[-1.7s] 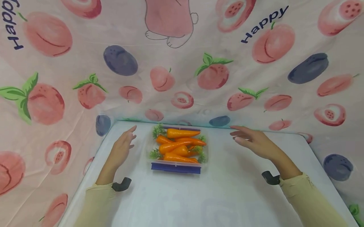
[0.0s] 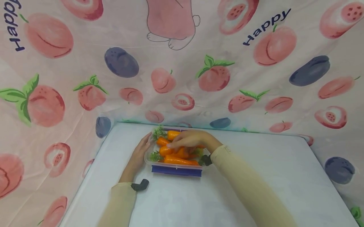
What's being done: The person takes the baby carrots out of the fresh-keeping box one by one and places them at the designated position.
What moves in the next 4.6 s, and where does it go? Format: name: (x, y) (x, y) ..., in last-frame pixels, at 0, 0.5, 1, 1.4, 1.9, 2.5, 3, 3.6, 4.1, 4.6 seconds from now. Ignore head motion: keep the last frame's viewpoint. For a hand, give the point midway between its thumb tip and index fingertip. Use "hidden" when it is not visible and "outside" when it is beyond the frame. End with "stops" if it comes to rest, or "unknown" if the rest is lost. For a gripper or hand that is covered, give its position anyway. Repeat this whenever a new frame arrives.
orange baby carrot with green top: (180, 161) (180, 161) (179, 161) (180, 161) (182, 152) (200, 139) (215, 135) (222, 142) (219, 149) (218, 150)
right hand: (171, 149) (168, 156) (169, 159) (169, 158) (172, 144) (197, 125) (214, 121) (224, 128) (222, 135) (221, 137)

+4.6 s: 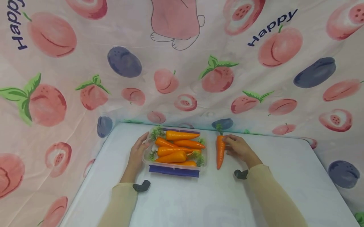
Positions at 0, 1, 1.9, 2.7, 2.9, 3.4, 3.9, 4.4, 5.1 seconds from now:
right hand: (223, 138) (220, 141) (228, 132) (206, 131) (199, 133) (184, 140) (177, 146) (177, 149) (174, 156)

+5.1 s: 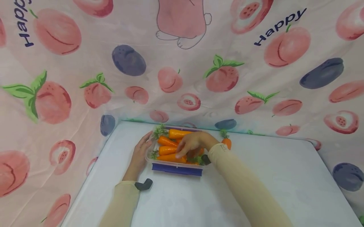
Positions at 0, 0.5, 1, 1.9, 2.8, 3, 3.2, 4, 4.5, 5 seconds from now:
orange baby carrot with green top: (174, 158) (174, 158) (176, 158) (178, 150) (198, 138) (203, 136) (210, 131) (236, 129) (246, 140) (249, 148)
right hand: (177, 155) (178, 157) (180, 156) (186, 147) (206, 130) (212, 129) (219, 125) (245, 121) (252, 125) (248, 133)

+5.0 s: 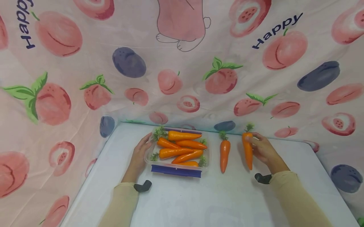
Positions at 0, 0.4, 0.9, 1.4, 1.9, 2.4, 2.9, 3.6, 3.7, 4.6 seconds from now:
orange baby carrot with green top: (248, 149) (240, 154) (237, 154) (237, 154) (238, 155) (238, 154) (234, 152) (231, 148) stops
right hand: (247, 135) (240, 138) (239, 140) (238, 141) (236, 142) (236, 142) (236, 142) (238, 141) (236, 141) (212, 138)

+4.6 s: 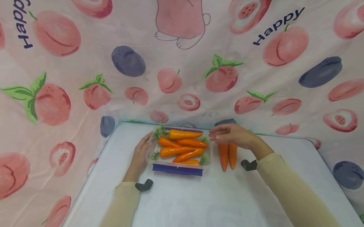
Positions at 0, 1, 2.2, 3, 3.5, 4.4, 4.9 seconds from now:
orange baby carrot with green top: (188, 163) (188, 163) (188, 163) (187, 161) (185, 158) (199, 142) (216, 139)
right hand: (213, 136) (185, 150) (185, 158) (188, 160) (187, 154) (206, 139) (224, 138)

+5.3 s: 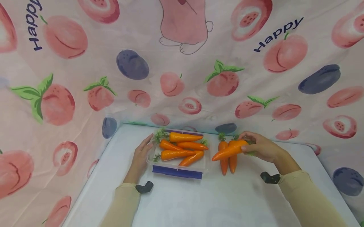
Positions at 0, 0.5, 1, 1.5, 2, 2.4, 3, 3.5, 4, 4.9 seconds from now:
orange baby carrot with green top: (231, 150) (243, 156) (248, 158) (250, 156) (250, 159) (244, 157) stops
right hand: (239, 144) (248, 142) (251, 145) (255, 143) (254, 141) (247, 140) (243, 142) (242, 144) (242, 145) (247, 147)

